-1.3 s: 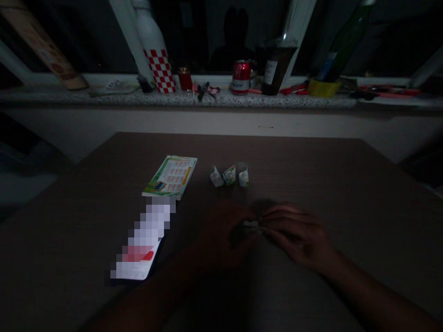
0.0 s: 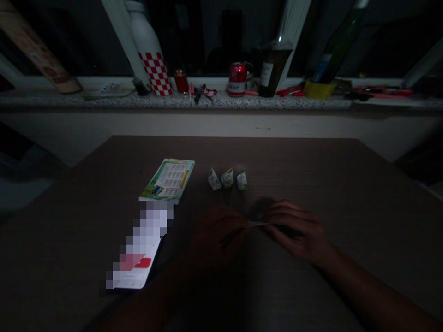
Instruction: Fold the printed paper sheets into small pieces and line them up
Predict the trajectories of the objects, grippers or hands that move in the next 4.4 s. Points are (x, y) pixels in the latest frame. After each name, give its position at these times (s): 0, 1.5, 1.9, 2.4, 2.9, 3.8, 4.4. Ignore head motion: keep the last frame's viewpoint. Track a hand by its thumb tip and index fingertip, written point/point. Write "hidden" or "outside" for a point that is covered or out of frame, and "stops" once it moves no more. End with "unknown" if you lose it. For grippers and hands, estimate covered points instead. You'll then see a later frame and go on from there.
printed paper sheet: (256, 224) (262, 232) (261, 226) (260, 226) (256, 227) (252, 223) (262, 232)
left hand: (248, 231)/(251, 229) (247, 238)/(252, 243) (245, 235)/(247, 241) (258, 244)/(262, 236) (250, 231)/(253, 228) (242, 227)/(245, 228) (255, 241)/(259, 239)
right hand: (268, 229)/(264, 225) (277, 233)/(277, 241) (283, 226)/(284, 233) (265, 240)/(256, 223) (270, 234)/(262, 228) (288, 226)/(290, 232) (273, 241)/(271, 243)

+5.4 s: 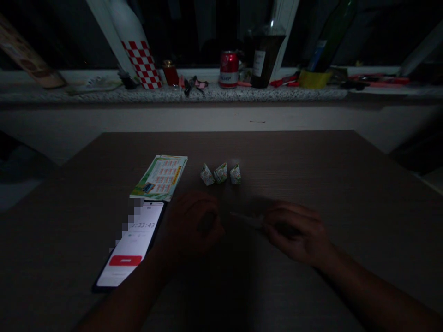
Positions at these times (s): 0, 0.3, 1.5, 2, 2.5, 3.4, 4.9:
printed paper sheet: (252, 219) (249, 218) (248, 232) (249, 232) (250, 235) (253, 233) (248, 228)
left hand: (218, 217)/(219, 217) (240, 232)/(244, 213) (249, 251)/(249, 217) (249, 251)/(250, 216) (249, 252)/(250, 217) (249, 239)/(257, 243) (226, 240)/(248, 234)
right hand: (268, 226)/(266, 228) (267, 214)/(270, 216) (266, 228)/(258, 225) (267, 229)/(259, 225) (263, 223)/(261, 228) (258, 222)/(256, 200) (257, 234)/(248, 224)

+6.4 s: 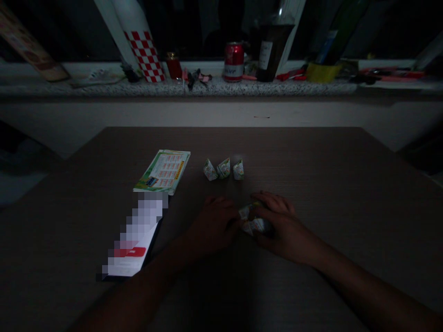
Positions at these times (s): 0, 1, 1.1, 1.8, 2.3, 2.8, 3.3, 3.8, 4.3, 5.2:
left hand: (241, 222)/(238, 226) (242, 220)/(235, 221) stops
right hand: (259, 234)/(249, 220) (253, 231)/(255, 228) (254, 231)/(255, 228) (258, 221)/(250, 208) (256, 222)/(247, 210) (250, 224)/(243, 218) (253, 230)/(244, 219) (251, 228)/(245, 219) (248, 225)/(245, 217) (255, 230)/(246, 219)

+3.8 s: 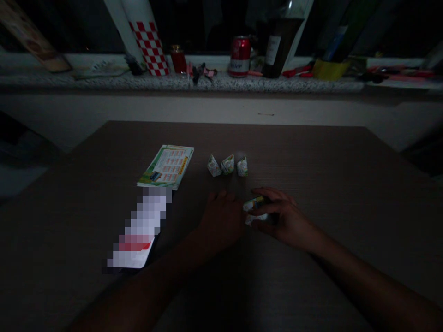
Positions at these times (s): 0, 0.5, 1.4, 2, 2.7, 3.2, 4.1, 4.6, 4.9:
left hand: (244, 213)/(239, 213) (243, 213)/(239, 213) (248, 222)/(238, 215) (226, 213)/(230, 213) (245, 214)/(246, 215) (255, 222)/(256, 221) (239, 211)/(239, 213) (235, 211)/(236, 204) (245, 217)/(247, 219)
right hand: (254, 224)/(248, 215) (251, 221)/(248, 213) (258, 226)/(249, 215) (259, 228)/(250, 215) (266, 217)/(259, 216) (268, 225)/(266, 225) (274, 223)/(273, 226) (280, 219)/(275, 221) (272, 221)/(269, 218)

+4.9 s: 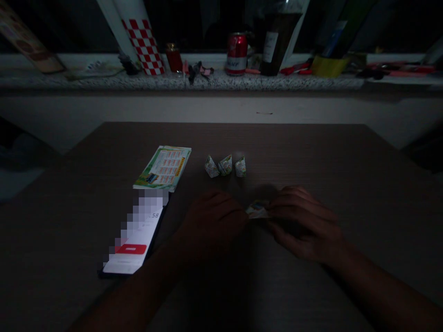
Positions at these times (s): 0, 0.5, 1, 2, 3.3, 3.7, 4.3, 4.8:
printed paper sheet: (257, 211) (257, 217) (261, 219) (258, 221) (253, 222) (252, 221) (252, 220) (250, 218)
left hand: (243, 220)/(245, 222) (252, 228)/(250, 235) (242, 225)/(248, 226) (252, 216)/(251, 200) (245, 239)/(255, 236) (244, 239)/(248, 238) (246, 222)/(242, 224) (242, 221)/(238, 222)
right hand: (271, 224)/(268, 221) (265, 227)/(263, 229) (280, 220)/(281, 225) (269, 221)/(264, 217) (259, 222)/(254, 224) (260, 228)/(252, 225) (262, 228)/(252, 224) (257, 229)/(253, 225)

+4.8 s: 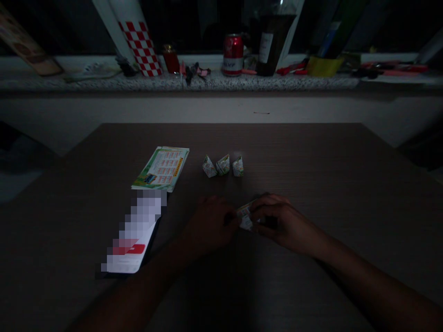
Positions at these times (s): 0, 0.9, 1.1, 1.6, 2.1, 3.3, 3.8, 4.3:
left hand: (239, 220)/(235, 221) (237, 216)/(232, 217) (238, 215)/(232, 217) (237, 216)/(232, 217) (237, 216)/(232, 218) (237, 216)/(232, 218) (248, 226)/(232, 218) (224, 219)/(219, 220)
right hand: (254, 227)/(250, 224) (255, 228)/(246, 220) stops

